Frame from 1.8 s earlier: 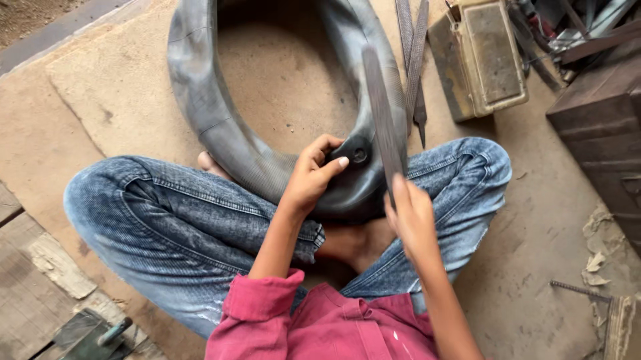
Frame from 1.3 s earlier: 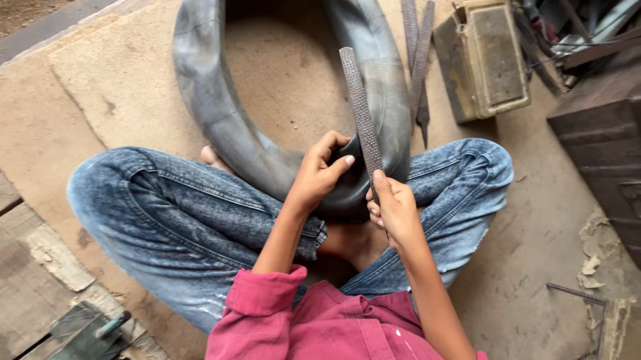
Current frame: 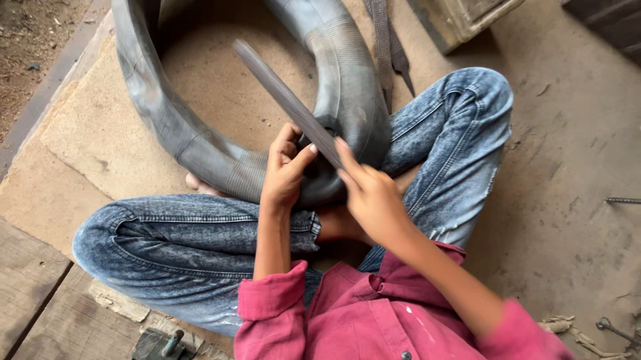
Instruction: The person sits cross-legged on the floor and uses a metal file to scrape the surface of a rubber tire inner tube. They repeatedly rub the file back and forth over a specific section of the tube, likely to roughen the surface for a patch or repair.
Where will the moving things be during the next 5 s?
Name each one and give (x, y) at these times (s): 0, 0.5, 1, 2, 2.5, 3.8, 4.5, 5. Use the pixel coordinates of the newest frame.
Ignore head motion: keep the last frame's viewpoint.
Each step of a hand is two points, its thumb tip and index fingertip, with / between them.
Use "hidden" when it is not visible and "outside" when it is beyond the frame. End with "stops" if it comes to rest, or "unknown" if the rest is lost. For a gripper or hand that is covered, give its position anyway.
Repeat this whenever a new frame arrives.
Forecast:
metal rasp file: (295, 108) (379, 179) (338, 110) (314, 87) (371, 162) (337, 112) (339, 92) (373, 151)
gray rubber inner tube: (320, 165) (322, 161) (326, 158) (333, 158) (329, 156) (333, 150) stops
left hand: (317, 145)/(312, 135) (318, 139)/(312, 128) (323, 136)/(318, 126) (332, 135)/(324, 131) (325, 132)/(321, 125) (331, 133)/(326, 117) stops
right hand: (341, 172)/(338, 135) (413, 231)/(410, 205) (385, 177)/(378, 157) (348, 147)/(351, 126) (401, 216)/(397, 237) (385, 173)/(388, 201) (380, 145)/(378, 170) (399, 210)/(404, 233)

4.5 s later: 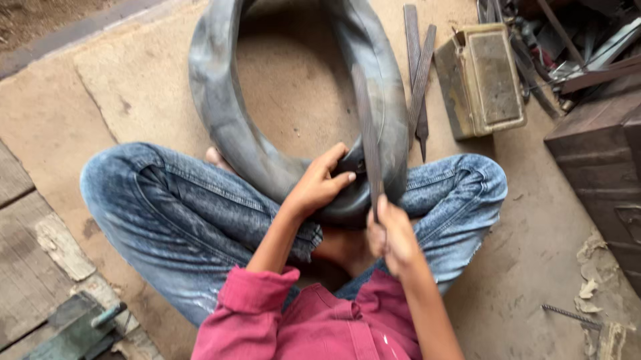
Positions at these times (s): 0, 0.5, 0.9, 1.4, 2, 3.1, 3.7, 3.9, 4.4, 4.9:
metal rasp file: (369, 145) (375, 204) (371, 184) (371, 143) (357, 157) (374, 152) (369, 183) (367, 148) (375, 144) (365, 176)
left hand: (352, 175)/(348, 162) (352, 175)/(348, 163) (347, 171)/(346, 157) (352, 177)/(346, 165) (356, 178)/(362, 157) (354, 177)/(349, 166) (354, 177)/(347, 167) (351, 177)/(346, 166) (352, 174)/(350, 163) (352, 168)/(349, 157)
right hand: (386, 201)/(375, 222) (381, 263)/(376, 287) (389, 247)/(383, 272) (389, 192)/(379, 216) (376, 215)/(369, 240) (382, 206)/(376, 234) (379, 242)/(372, 270) (383, 195)/(376, 224) (380, 192)/(374, 223) (377, 238)/(368, 265)

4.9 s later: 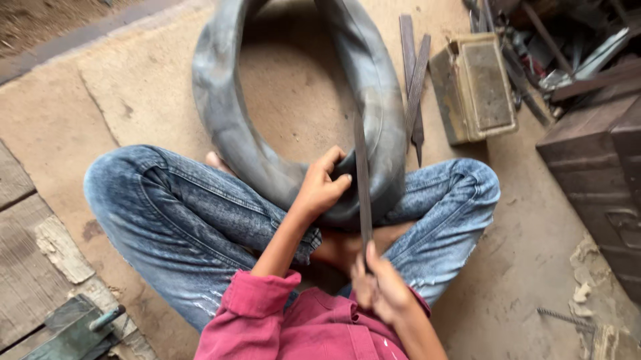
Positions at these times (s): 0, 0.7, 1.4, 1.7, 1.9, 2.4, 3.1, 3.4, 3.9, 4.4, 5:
metal rasp file: (363, 187) (363, 162) (380, 159) (368, 233) (366, 165) (382, 236) (365, 169) (378, 180) (422, 206) (406, 210) (364, 178)
left hand: (350, 179)/(348, 167) (348, 183)/(343, 174) (356, 190)/(353, 180) (350, 184)/(354, 168) (352, 184)/(351, 172) (352, 185)/(353, 174) (352, 187)/(343, 174) (360, 183)/(346, 169) (369, 178)/(367, 175) (269, 144)/(259, 145) (343, 182)/(345, 174)
right hand: (374, 247)/(365, 274) (368, 224)/(360, 250) (381, 213)/(373, 241) (381, 289)/(375, 320) (375, 221)/(365, 247) (398, 297)/(386, 311) (374, 219)/(370, 245) (397, 231)/(384, 259) (432, 266)/(420, 291) (416, 265)/(405, 287) (381, 233)/(372, 256)

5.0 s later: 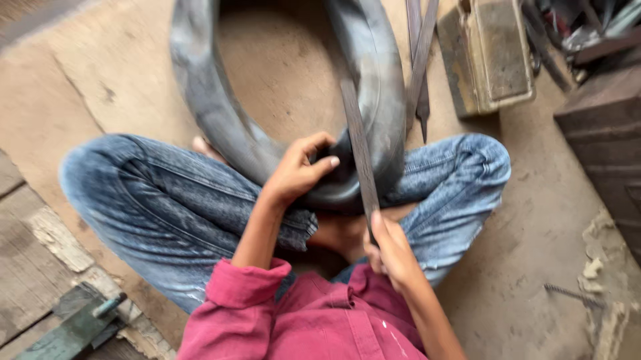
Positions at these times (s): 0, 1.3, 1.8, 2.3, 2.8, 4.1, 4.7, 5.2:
metal rasp file: (361, 158) (361, 149) (403, 186) (346, 90) (344, 143) (371, 150) (366, 159) (381, 208)
left hand: (337, 165)/(339, 156) (342, 159)/(341, 150) (354, 168)/(353, 157) (351, 163)/(348, 155) (345, 168)/(350, 155) (349, 164)/(351, 154) (324, 129)/(343, 149) (313, 128)/(343, 153)
right hand: (379, 216)/(370, 241) (381, 215)/(388, 185) (408, 257)/(419, 224) (369, 151)/(369, 121) (372, 207)/(368, 178) (387, 211)/(386, 185) (372, 225)/(381, 193) (387, 275)/(396, 242)

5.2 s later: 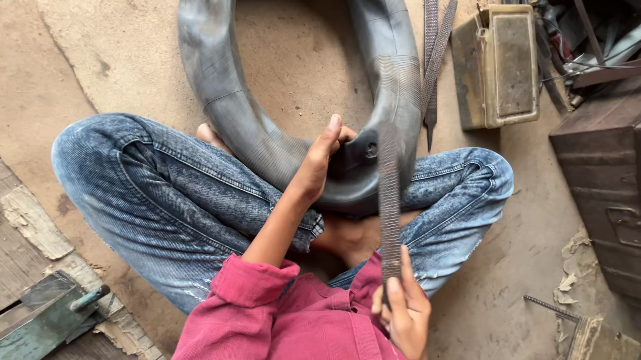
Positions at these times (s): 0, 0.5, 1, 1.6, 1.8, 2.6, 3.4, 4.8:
metal rasp file: (390, 210) (375, 144) (386, 120) (381, 129) (368, 207) (365, 110) (364, 158) (362, 194)
gray rubber inner tube: (354, 180) (350, 183) (349, 185) (349, 183) (345, 184) (344, 176) (346, 185) (339, 175)
left hand: (332, 121)/(359, 151) (328, 117)/(358, 152) (324, 109)/(355, 149) (324, 113)/(352, 152) (322, 120)/(355, 154) (338, 123)/(357, 146) (342, 157)/(346, 147) (333, 150)/(338, 136)
right hand: (392, 278)/(401, 246) (386, 226)/(393, 193) (387, 171)/(392, 140) (390, 187)/(392, 150) (370, 278)/(381, 231) (363, 169)/(375, 136) (374, 227)/(382, 190) (389, 268)/(385, 224)

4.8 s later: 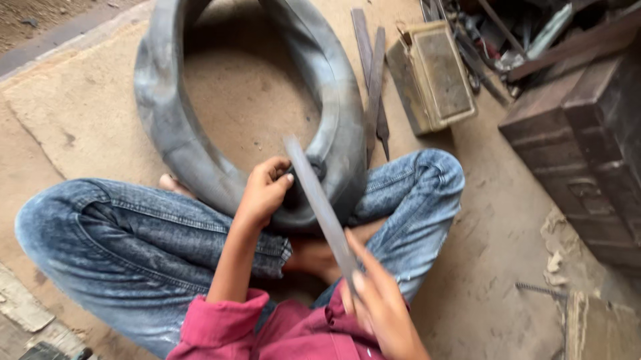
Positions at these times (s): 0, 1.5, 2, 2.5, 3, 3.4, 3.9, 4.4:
metal rasp file: (322, 212) (357, 214) (353, 222) (357, 208) (353, 211) (330, 200) (309, 184) (310, 158)
left hand: (295, 178)/(298, 165) (302, 183)/(307, 173) stops
right hand: (354, 276)/(347, 236) (383, 285)/(376, 271) (403, 235)/(409, 198) (378, 216)/(358, 202) (362, 267)/(371, 225) (350, 254)/(355, 217) (328, 233)/(333, 197) (325, 201)/(332, 167)

